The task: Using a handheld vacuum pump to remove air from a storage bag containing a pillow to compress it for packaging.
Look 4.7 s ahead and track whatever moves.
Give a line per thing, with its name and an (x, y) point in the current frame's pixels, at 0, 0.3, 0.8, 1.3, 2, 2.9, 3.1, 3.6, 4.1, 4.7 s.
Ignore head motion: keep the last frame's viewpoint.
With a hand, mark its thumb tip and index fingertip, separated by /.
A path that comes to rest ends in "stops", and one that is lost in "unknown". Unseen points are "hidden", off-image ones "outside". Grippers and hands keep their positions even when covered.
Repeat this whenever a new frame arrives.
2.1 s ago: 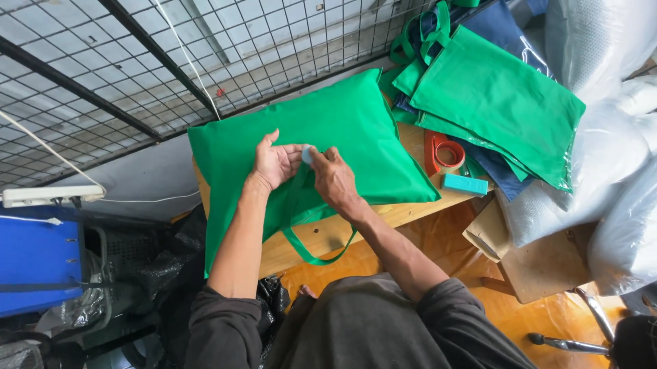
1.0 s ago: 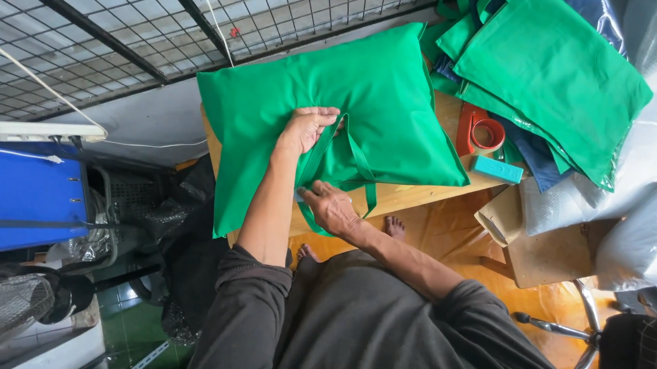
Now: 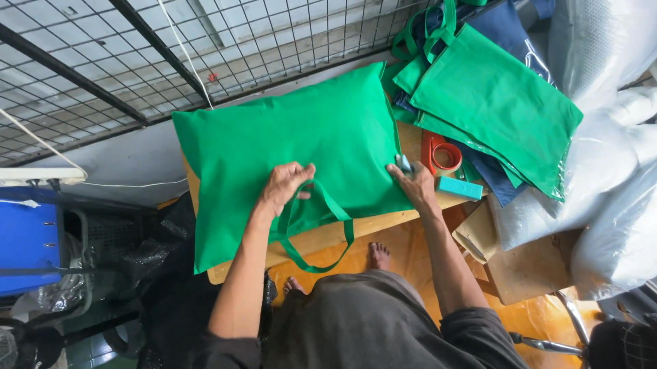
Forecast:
green bag containing a pillow: (293, 162) (297, 165) (309, 191) (313, 177) (314, 155) stops
small light blue brush: (404, 164) (405, 181) (384, 281) (332, 278) (317, 269) (288, 272) (311, 254) (333, 252) (361, 248) (364, 249)
left hand: (314, 167)/(308, 179) (251, 214)/(231, 227) (247, 210)/(230, 211) (259, 167)/(243, 157) (273, 275)/(279, 278) (280, 268)/(284, 268) (283, 268)/(293, 267) (298, 260)/(310, 258) (318, 250)/(326, 248) (351, 235)/(356, 234)
right hand: (386, 169)/(402, 171) (379, 198)/(398, 191) (364, 298)/(375, 296) (314, 289)/(338, 289) (318, 271)/(320, 259) (292, 277)/(290, 268) (316, 260)/(319, 257) (335, 258)/(337, 252) (364, 254)/(365, 248) (364, 254)/(370, 250)

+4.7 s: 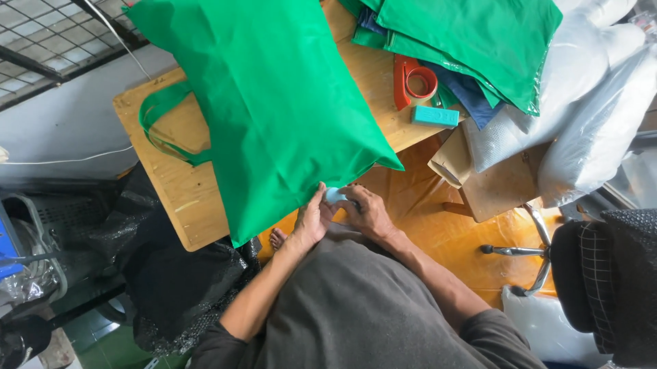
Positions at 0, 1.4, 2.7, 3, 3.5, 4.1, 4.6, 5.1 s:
green bag containing a pillow: (272, 103) (264, 89) (226, 180) (229, 192) (280, 162) (281, 136) (269, 91) (278, 97)
small light blue brush: (337, 196) (407, 168) (326, 66) (317, 113) (394, 215) (356, 229) (291, 192) (290, 218)
left hand: (323, 182)/(328, 181) (357, 175)/(360, 177) (223, 301)/(230, 304) (204, 307)/(206, 306) (151, 179)/(158, 177) (222, 158)/(175, 151) (228, 155)/(213, 148) (253, 234)/(251, 235)
right hand: (337, 201)/(343, 196) (409, 176)/(416, 177) (312, 62)/(311, 59) (328, 116)/(309, 98) (395, 216)/(386, 210) (351, 222)/(352, 221) (289, 201)/(299, 201) (286, 228)/(291, 208)

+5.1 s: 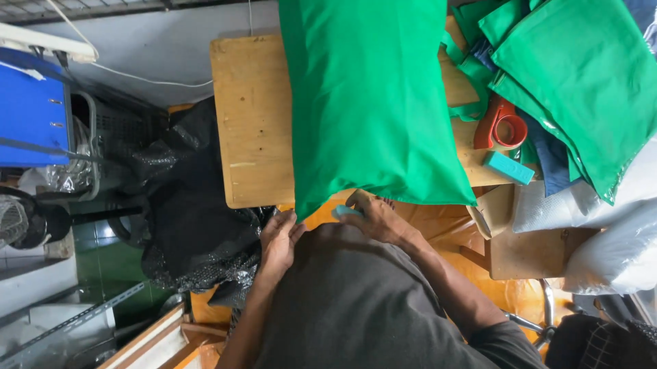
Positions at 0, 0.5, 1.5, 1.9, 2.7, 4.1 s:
green bag containing a pillow: (370, 92) (368, 100) (370, 103) (362, 102) (366, 98) (383, 79)
small light blue brush: (344, 213) (302, 220) (349, 199) (357, 200) (372, 203) (456, 213)
left hand: (295, 212)/(291, 212) (292, 218)/(285, 220) (315, 209)/(316, 206) (315, 208)/(318, 204) (344, 198)/(356, 197) (427, 192)/(433, 199)
right hand: (338, 221)/(347, 203) (306, 225)/(309, 217) (351, 207)/(358, 203) (360, 208)/(365, 201) (376, 211)/(384, 206) (453, 219)/(462, 223)

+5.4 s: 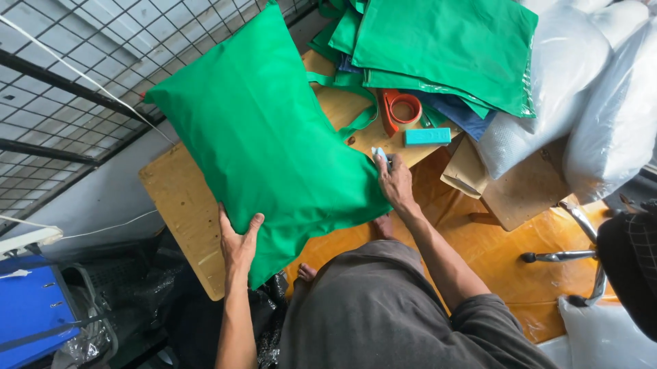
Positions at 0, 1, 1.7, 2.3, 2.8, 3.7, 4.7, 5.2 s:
green bag containing a pillow: (269, 144) (267, 154) (269, 170) (214, 170) (227, 217) (252, 199) (255, 178) (263, 167)
small light blue brush: (381, 157) (359, 168) (362, 175) (272, 225) (273, 308) (419, 101) (392, 34) (425, 40)
left hand: (262, 212)/(218, 203) (249, 227)/(219, 222) (250, 244)/(230, 236) (235, 260)/(260, 245) (215, 277)/(243, 254) (214, 259)/(237, 240) (235, 238)/(251, 220) (251, 226)/(266, 221)
right hand: (379, 157)/(384, 161) (353, 171)/(360, 178) (338, 183)/(347, 189) (269, 234)/(274, 223) (281, 290)/(288, 292) (431, 114)/(426, 104) (400, 45)/(400, 42) (313, 115)/(314, 75)

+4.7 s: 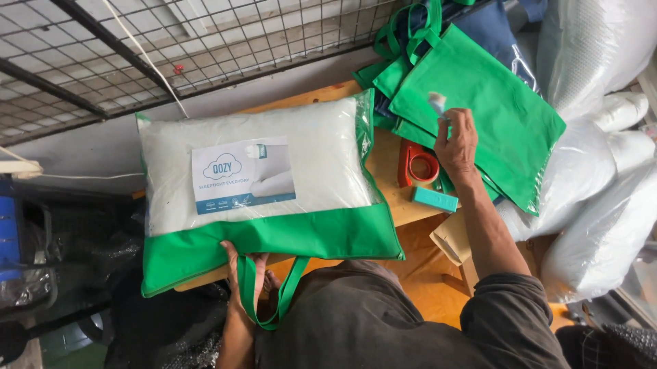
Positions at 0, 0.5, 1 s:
green bag containing a pillow: (262, 190) (272, 179) (259, 178)
small light blue brush: (438, 105) (465, 120) (465, 120)
left hand: (223, 244)/(244, 229) (243, 235)/(257, 232) (164, 246)/(153, 237)
right hand: (443, 117)/(444, 116) (343, 155)/(356, 120) (319, 190)/(328, 137)

